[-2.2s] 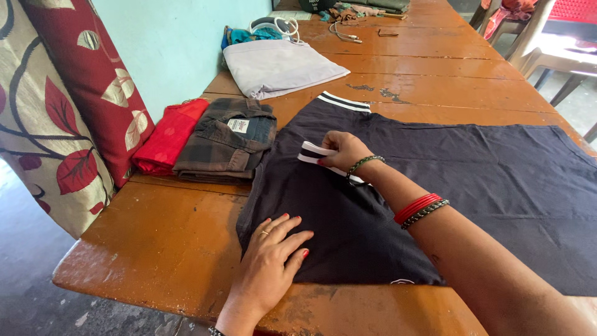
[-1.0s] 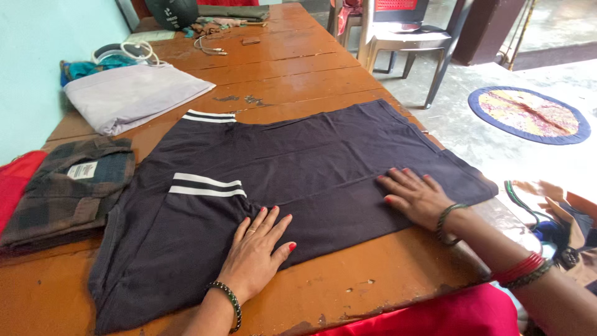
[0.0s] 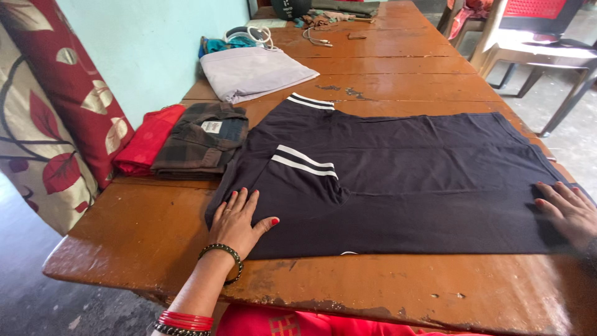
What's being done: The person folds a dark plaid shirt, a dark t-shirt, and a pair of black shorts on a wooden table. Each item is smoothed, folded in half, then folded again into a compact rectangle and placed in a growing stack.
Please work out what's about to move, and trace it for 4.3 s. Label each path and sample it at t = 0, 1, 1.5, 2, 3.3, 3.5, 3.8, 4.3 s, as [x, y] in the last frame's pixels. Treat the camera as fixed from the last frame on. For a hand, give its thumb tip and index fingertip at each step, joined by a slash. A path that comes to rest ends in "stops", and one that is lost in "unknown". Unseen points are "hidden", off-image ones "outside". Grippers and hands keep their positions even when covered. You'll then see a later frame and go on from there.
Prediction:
dark t-shirt with white striped cuffs: [382, 177] [392, 193] [383, 197] [379, 182] [395, 197] [386, 204] [386, 204] [400, 206]
left hand: [278, 217]/[257, 190] [292, 200]/[271, 172] [337, 173]/[320, 154] [321, 130]/[324, 113] [290, 171]/[293, 151] [286, 200]/[294, 191] [276, 201]/[286, 189] [310, 180]/[316, 168]
right hand: [531, 200]/[528, 177] [485, 205]/[484, 178] [445, 166]/[444, 148] [463, 132]/[466, 115] [568, 153]/[556, 150] [567, 183]/[552, 174] [570, 184]/[565, 175] [512, 166]/[503, 155]

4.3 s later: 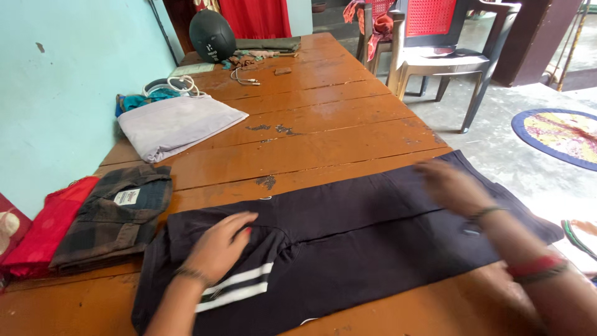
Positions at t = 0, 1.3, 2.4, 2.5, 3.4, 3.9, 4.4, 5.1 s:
dark t-shirt with white striped cuffs: [340, 238] [330, 238] [318, 247] [319, 245] [329, 242] [328, 243] [338, 241] [329, 244]
left hand: [246, 234]/[252, 218] [218, 229]/[208, 213] [187, 302]/[186, 281] [194, 311]/[196, 303] [206, 247]/[192, 244] [249, 256]/[235, 232] [246, 256]/[233, 231] [294, 222]/[282, 203]
right hand: [426, 178]/[418, 169] [359, 191]/[355, 168] [272, 271]/[257, 257] [274, 272]/[262, 259] [266, 239]/[265, 222] [259, 266]/[251, 236] [308, 228]/[320, 201] [385, 185]/[392, 167]

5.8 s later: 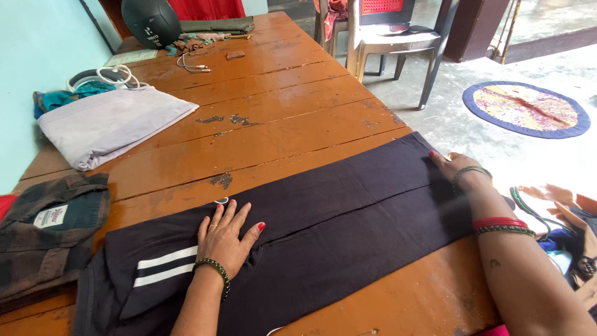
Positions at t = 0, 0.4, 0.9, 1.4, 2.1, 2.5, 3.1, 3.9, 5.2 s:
dark t-shirt with white striped cuffs: [294, 238] [293, 239] [292, 237] [282, 241] [277, 243] stops
right hand: [431, 154]/[447, 161] [435, 165]/[457, 165] [429, 161]/[439, 150] [386, 186]/[391, 175] [375, 187]/[391, 177] [383, 187]/[388, 181] [397, 161]/[387, 155] [362, 168]/[352, 153] [424, 219]/[429, 190]

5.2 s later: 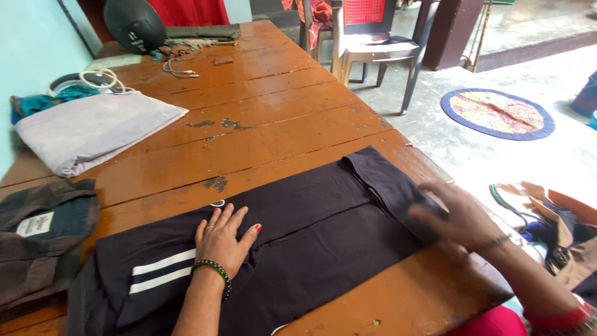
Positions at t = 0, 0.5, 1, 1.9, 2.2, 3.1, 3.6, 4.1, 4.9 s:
dark t-shirt with white striped cuffs: [271, 245] [271, 244] [270, 243] [270, 242] [269, 243] [267, 243] [268, 243] [270, 241] [254, 250]
right hand: [414, 216]/[417, 188] [428, 240]/[419, 225] [445, 237]/[422, 215] [457, 225]/[448, 211] [429, 226]/[430, 189] [357, 174]/[350, 155] [373, 178]/[373, 159] [393, 181]/[406, 175] [342, 195]/[349, 183]

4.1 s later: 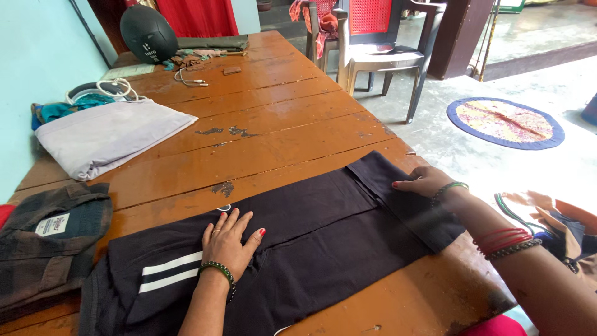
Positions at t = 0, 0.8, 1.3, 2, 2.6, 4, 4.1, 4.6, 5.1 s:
dark t-shirt with white striped cuffs: [275, 246] [259, 255] [255, 255] [249, 258] [249, 262] [228, 272] [231, 274] stops
left hand: [262, 231]/[249, 214] [261, 229]/[249, 213] [262, 228]/[250, 213] [262, 229]/[250, 213] [373, 219]/[349, 189] [299, 221]/[281, 205] [289, 230]/[265, 211] [337, 222]/[322, 198] [360, 231]/[310, 199]
right hand: [397, 187]/[410, 181] [346, 200]/[353, 189] [360, 199]/[358, 179] [344, 250]/[336, 214] [358, 201]/[350, 182] [370, 186]/[349, 194] [371, 186]/[350, 193] [365, 193]/[349, 198] [364, 194]/[347, 200]

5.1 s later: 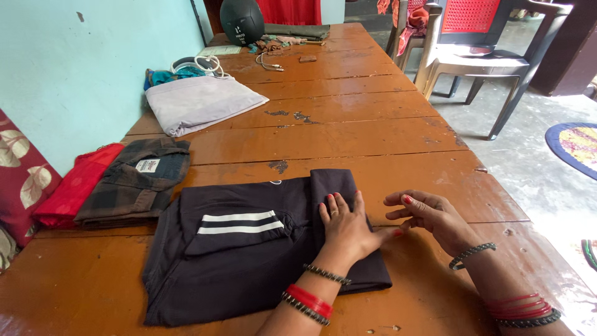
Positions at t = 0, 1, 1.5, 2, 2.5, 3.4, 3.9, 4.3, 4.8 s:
dark t-shirt with white striped cuffs: [266, 245] [242, 249] [238, 244] [232, 247] [230, 246] [230, 246] [231, 245] [281, 230] [302, 241]
left hand: [397, 234]/[353, 192] [310, 206]/[307, 196] [272, 219]/[249, 196] [256, 225]/[241, 202] [294, 219]/[281, 199] [313, 235]/[292, 198] [307, 241]/[303, 201] [327, 268]/[353, 239] [269, 317]/[288, 275]

